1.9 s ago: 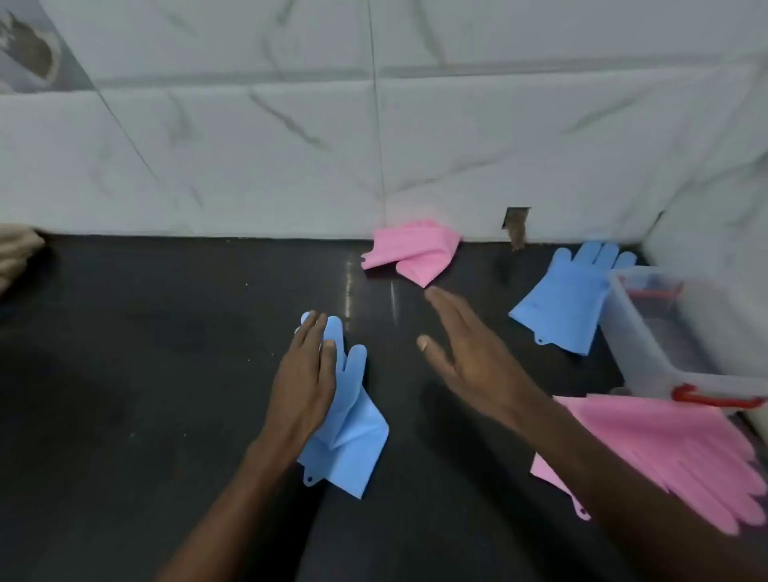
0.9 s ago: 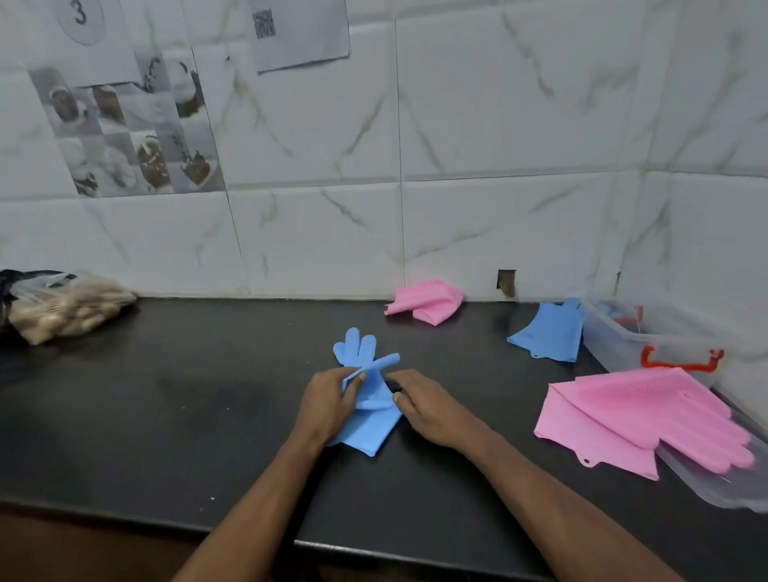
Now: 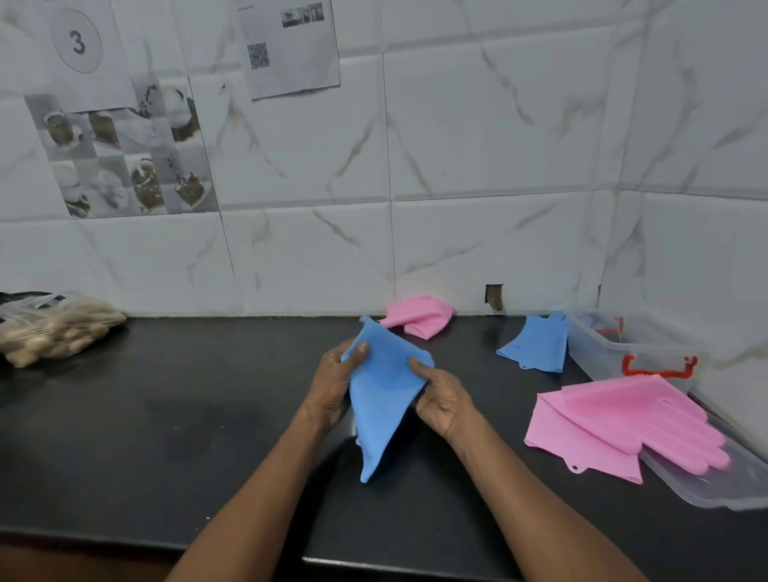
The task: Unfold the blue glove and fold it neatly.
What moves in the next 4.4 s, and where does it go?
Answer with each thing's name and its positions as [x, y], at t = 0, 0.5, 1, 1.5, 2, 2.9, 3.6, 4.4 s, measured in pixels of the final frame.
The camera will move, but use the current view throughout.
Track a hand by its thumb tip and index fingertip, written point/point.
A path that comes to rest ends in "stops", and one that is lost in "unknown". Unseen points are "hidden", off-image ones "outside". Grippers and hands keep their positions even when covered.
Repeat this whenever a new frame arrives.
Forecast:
blue rubber glove: [384, 386] [389, 320] [399, 349] [415, 395] [406, 421] [414, 433] stops
left hand: [372, 345]/[381, 342] [351, 315]/[386, 322] [362, 332]/[390, 316] unknown
right hand: [405, 362]/[401, 357] [369, 380]/[352, 336] [462, 369]/[484, 358] [506, 347]/[418, 369] [462, 425]/[463, 416] [513, 440]/[509, 433] [543, 438]/[535, 416] [531, 400]/[523, 387]

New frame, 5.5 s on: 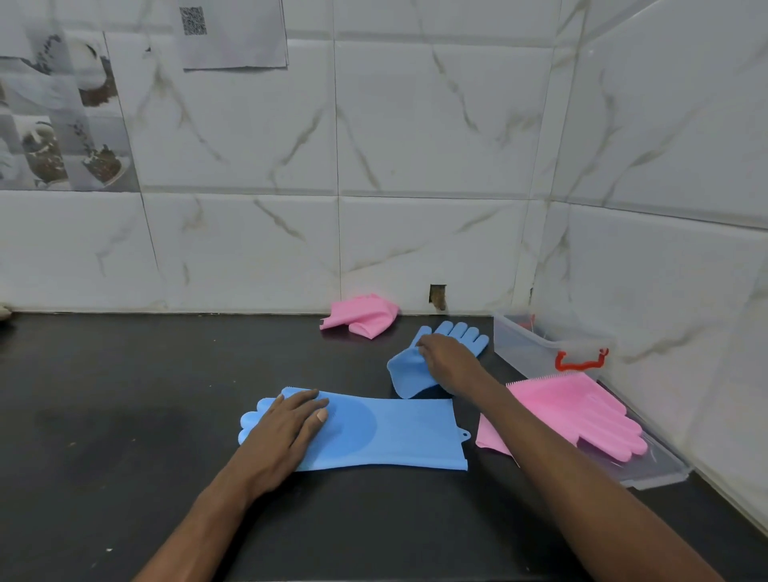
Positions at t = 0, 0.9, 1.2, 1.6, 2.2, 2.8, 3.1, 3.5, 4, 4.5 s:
blue rubber glove: [426, 360] [423, 402] [428, 374] [425, 307] [373, 341] [399, 366] [404, 358] [387, 373] [378, 285] [364, 416]
left hand: [320, 411]/[333, 401] [331, 411]/[338, 427] [328, 410]/[335, 427] [357, 374]/[369, 349] [337, 324]/[358, 309] [380, 340]/[393, 326] [326, 328]/[329, 333] [325, 303]/[354, 306] [342, 282]/[351, 263] [290, 393]/[292, 390]
right hand: [434, 349]/[429, 352] [455, 375]/[463, 369] [454, 310]/[439, 305] [443, 253]/[421, 249] [437, 347]/[432, 351] [392, 324]/[392, 323] [404, 296]/[410, 297] [344, 351]/[340, 329] [434, 349]/[401, 372] [433, 403]/[436, 396]

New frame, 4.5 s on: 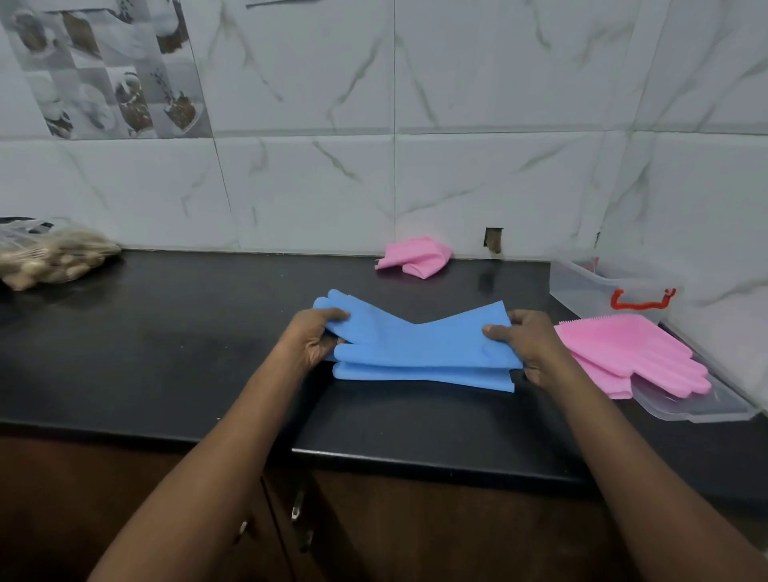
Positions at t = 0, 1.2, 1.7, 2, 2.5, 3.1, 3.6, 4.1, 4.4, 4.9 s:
blue rubber glove: [414, 374] [414, 374] [414, 374] [414, 374] [412, 350] [417, 351] [413, 363] [417, 364] [414, 366] [400, 353]
blue rubber glove: [416, 342] [415, 349] [418, 350] [403, 340] [409, 334] [416, 338] [418, 353] [434, 353] [430, 356] [422, 343]
left hand: [351, 317]/[352, 316] [340, 318]/[333, 321] [356, 320]/[338, 291] [458, 381]/[453, 368] [448, 357]/[440, 360] [493, 354]/[484, 358] [464, 304]/[439, 323] [437, 327]/[427, 323] [437, 321]/[431, 321] [437, 354]/[431, 328]
right hand: [483, 333]/[486, 328] [506, 359]/[510, 362] [506, 355]/[512, 352] [505, 358]/[508, 351] [511, 318]/[505, 352] [511, 351]/[521, 342] [444, 363]/[433, 316] [490, 326]/[486, 313] [464, 353]/[459, 327] [475, 337]/[488, 347]

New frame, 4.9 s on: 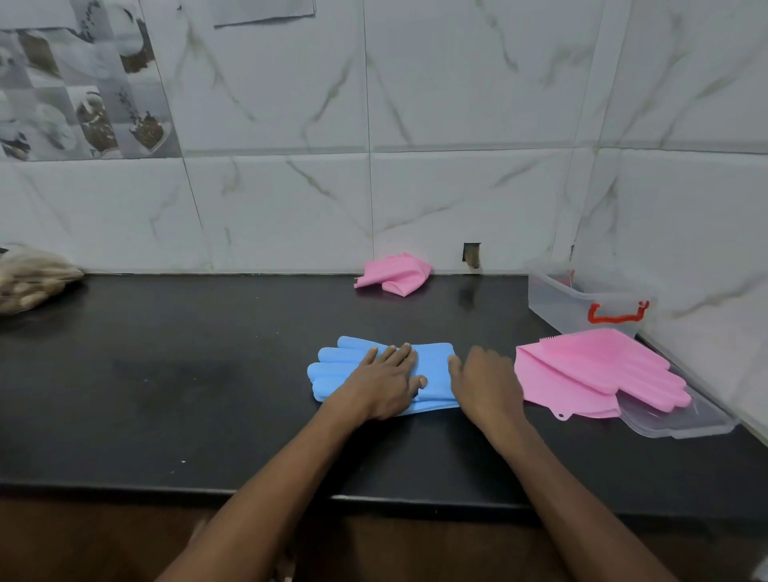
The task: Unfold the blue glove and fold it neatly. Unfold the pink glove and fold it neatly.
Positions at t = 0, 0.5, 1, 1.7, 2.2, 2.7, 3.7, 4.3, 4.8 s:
blue rubber glove: [378, 382] [383, 393] [351, 382] [359, 388] [328, 338] [304, 318] [316, 333] stops
blue rubber glove: [402, 366] [392, 369] [352, 355] [352, 370] [325, 322] [306, 307] [317, 325] stops
pink rubber glove: [596, 372] [596, 372] [596, 372] [596, 372] [596, 372] [596, 372] [572, 373] [535, 281] [505, 277]
left hand: [419, 376]/[412, 348] [384, 359]/[402, 360] [359, 331]/[353, 323] [321, 354]/[334, 331] [248, 323]/[255, 320] [295, 342]/[294, 311] [358, 355]/[366, 354] [472, 339]/[471, 316] [475, 228]/[474, 219]
right hand: [456, 357]/[470, 366] [402, 373]/[429, 351] [361, 394]/[347, 347] [365, 345]/[382, 365] [333, 324]/[336, 322] [303, 318]/[333, 320] [591, 331]/[579, 333] [544, 197]/[543, 198] [549, 215]/[541, 217]

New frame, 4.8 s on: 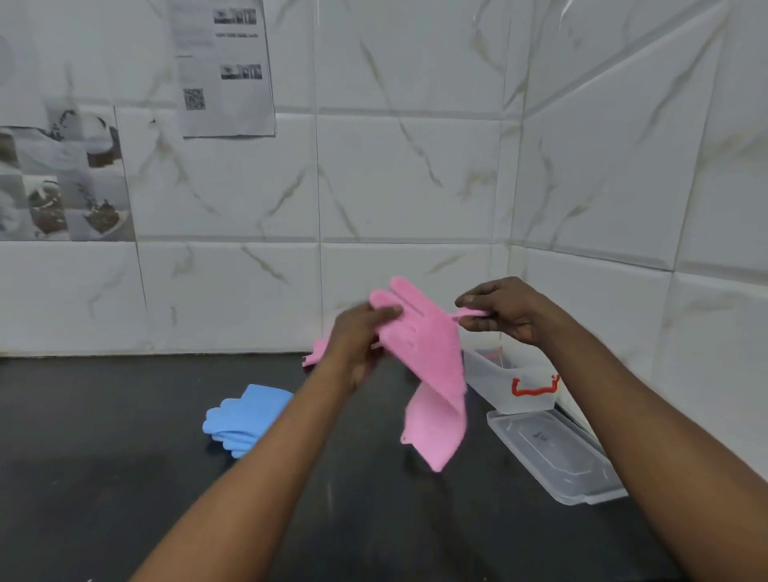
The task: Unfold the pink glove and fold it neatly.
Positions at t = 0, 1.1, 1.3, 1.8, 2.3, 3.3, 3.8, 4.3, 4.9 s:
pink rubber glove: [432, 360] [390, 362] [386, 365] [393, 470] stops
pink rubber glove: [317, 353] [317, 353] [317, 353] [317, 353] [317, 353] [317, 353] [355, 353] [372, 398] [383, 391]
left hand: [404, 318]/[403, 310] [396, 271]/[397, 276] [353, 261]/[350, 272] [288, 451]/[289, 464] [283, 449]/[282, 447] [360, 377]/[362, 367] [354, 379]/[352, 378] [347, 389]/[332, 384] [351, 369]/[352, 364]
right hand: [465, 306]/[460, 308] [363, 392]/[377, 376] [408, 386]/[411, 381] [454, 442]/[471, 428] [469, 443]/[479, 436] [411, 453]/[418, 428] [404, 455]/[417, 430] [412, 450]/[422, 439] [416, 445]/[424, 438]

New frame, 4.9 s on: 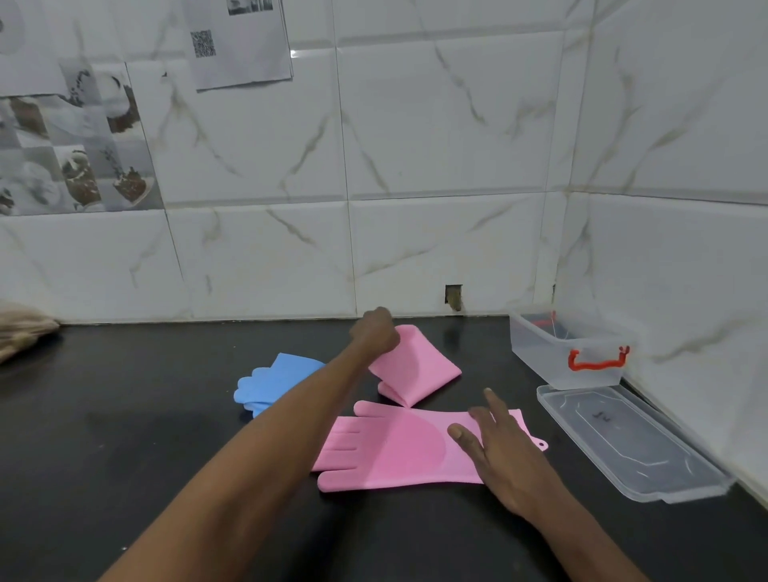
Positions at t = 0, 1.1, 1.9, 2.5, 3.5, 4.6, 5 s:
pink rubber glove: [415, 365] [457, 403] [402, 365] [329, 404] [410, 366] [400, 475] [404, 455]
left hand: [383, 337]/[384, 332] [378, 356]/[382, 357] [345, 340]/[353, 321] [320, 321]/[311, 299] [325, 334]/[332, 327] [325, 417]/[309, 428] [324, 381]/[325, 385]
right hand: [455, 425]/[464, 413] [522, 401]/[521, 401] [508, 384]/[496, 375] [481, 433]/[476, 429] [522, 367]/[517, 344] [507, 428]/[521, 412] [513, 410]/[526, 411]

